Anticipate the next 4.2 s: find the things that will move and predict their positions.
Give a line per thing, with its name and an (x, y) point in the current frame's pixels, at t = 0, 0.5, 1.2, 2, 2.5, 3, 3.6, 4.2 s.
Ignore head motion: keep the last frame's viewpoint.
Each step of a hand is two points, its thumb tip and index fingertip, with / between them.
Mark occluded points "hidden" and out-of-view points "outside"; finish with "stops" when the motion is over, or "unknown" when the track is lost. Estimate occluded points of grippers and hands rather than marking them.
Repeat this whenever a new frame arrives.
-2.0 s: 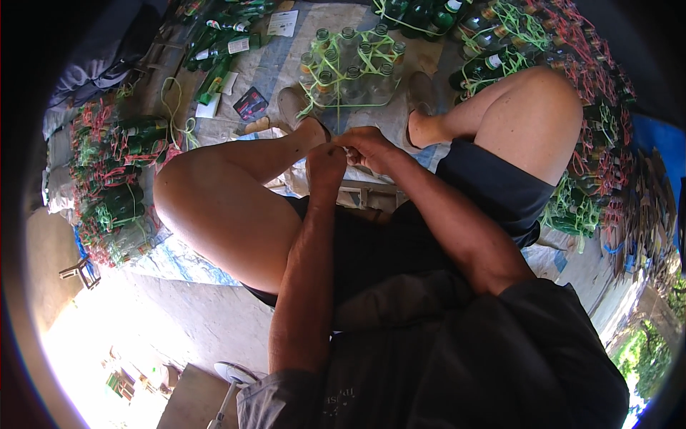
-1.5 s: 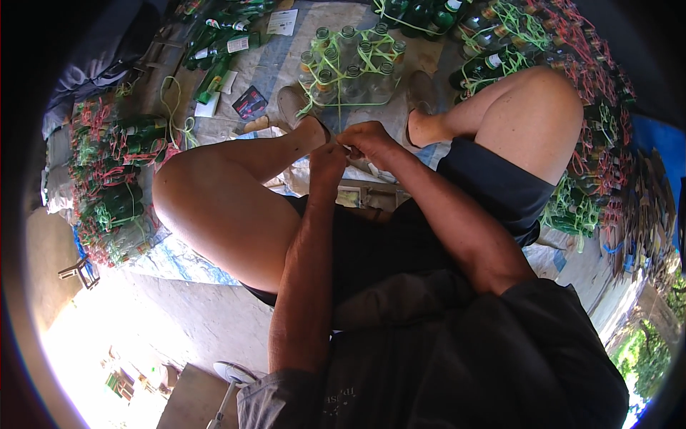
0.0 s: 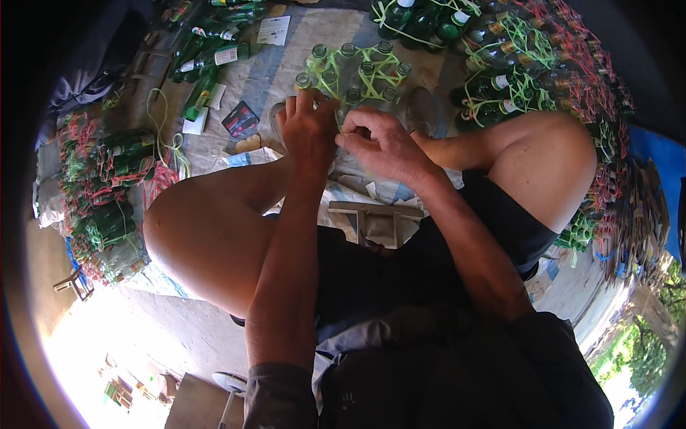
light green plastic string: (337, 122) (352, 93) (350, 97) (339, 94) (334, 93) stops
left hand: (332, 112)/(336, 103) (332, 100)/(332, 97) (333, 97)/(331, 97) (331, 95)/(328, 98) stops
right hand: (340, 142)/(348, 141) (366, 81)/(371, 85) (369, 97)/(374, 95) (358, 77)/(356, 75) (345, 82)/(344, 72) (346, 78)/(344, 74) (347, 88)/(348, 82) (343, 86)/(345, 89)

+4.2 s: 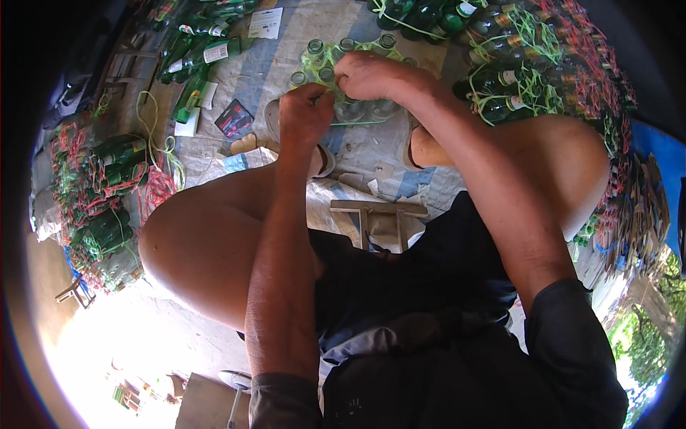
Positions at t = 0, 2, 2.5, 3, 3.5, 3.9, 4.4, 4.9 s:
right hand: (345, 82)/(346, 85) (338, 94)/(345, 94) stops

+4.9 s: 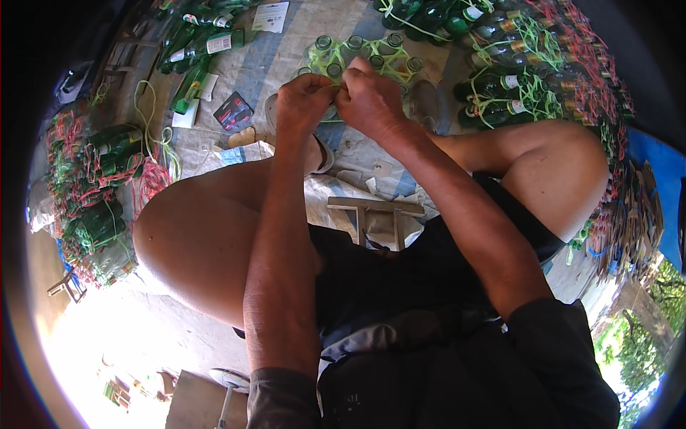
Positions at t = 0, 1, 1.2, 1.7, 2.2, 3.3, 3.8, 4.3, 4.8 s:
right hand: (343, 92)/(349, 88) (352, 83)/(348, 74) (348, 92)/(347, 85) (347, 92)/(348, 85) (354, 89)/(350, 81) (345, 91)/(346, 92) stops

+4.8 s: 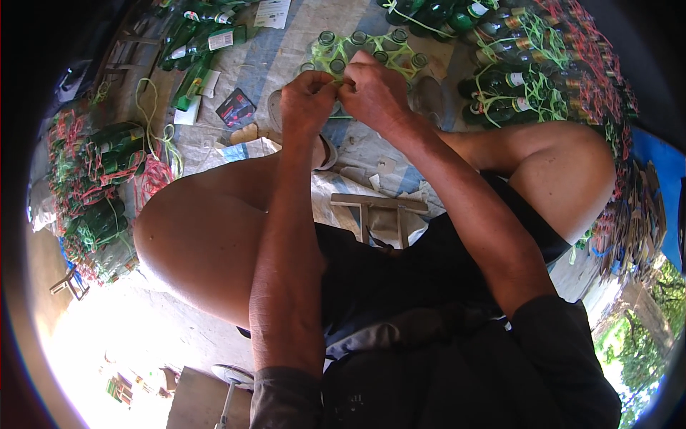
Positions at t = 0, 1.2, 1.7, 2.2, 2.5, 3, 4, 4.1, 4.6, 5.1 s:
light green plastic string: (339, 83) (353, 71) (348, 63) (345, 59) (355, 63) (351, 75) (343, 80) stops
left hand: (331, 85)/(331, 79) (333, 84)/(329, 80) (345, 85)/(339, 81) (345, 87)/(337, 83) (340, 85)/(335, 82) stops
right hand: (345, 86)/(352, 86) (380, 60)/(383, 59) (360, 39)/(365, 40) (354, 30)/(362, 31) (380, 42)/(383, 42) (375, 62)/(376, 61) (349, 75)/(353, 61) (349, 76)/(353, 62) (363, 77)/(363, 74) (353, 72)/(360, 75)

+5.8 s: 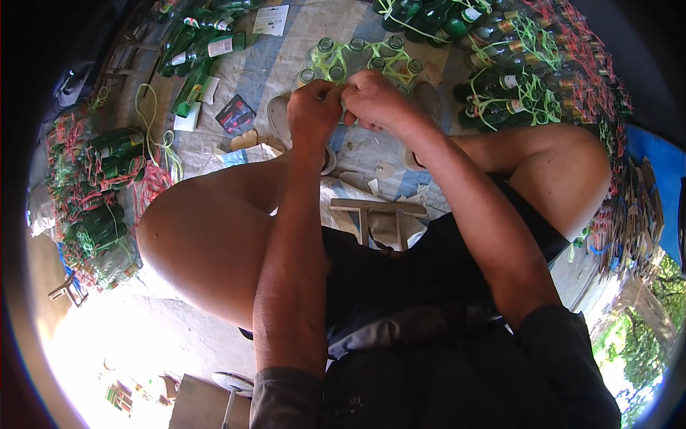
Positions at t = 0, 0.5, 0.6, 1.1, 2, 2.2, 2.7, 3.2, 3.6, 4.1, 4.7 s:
right hand: (348, 96)/(345, 107) (346, 89)/(349, 99) (348, 88)/(350, 99) (354, 90)/(345, 100) (349, 88)/(341, 92) (349, 87)/(342, 93) (352, 94)/(350, 88) stops

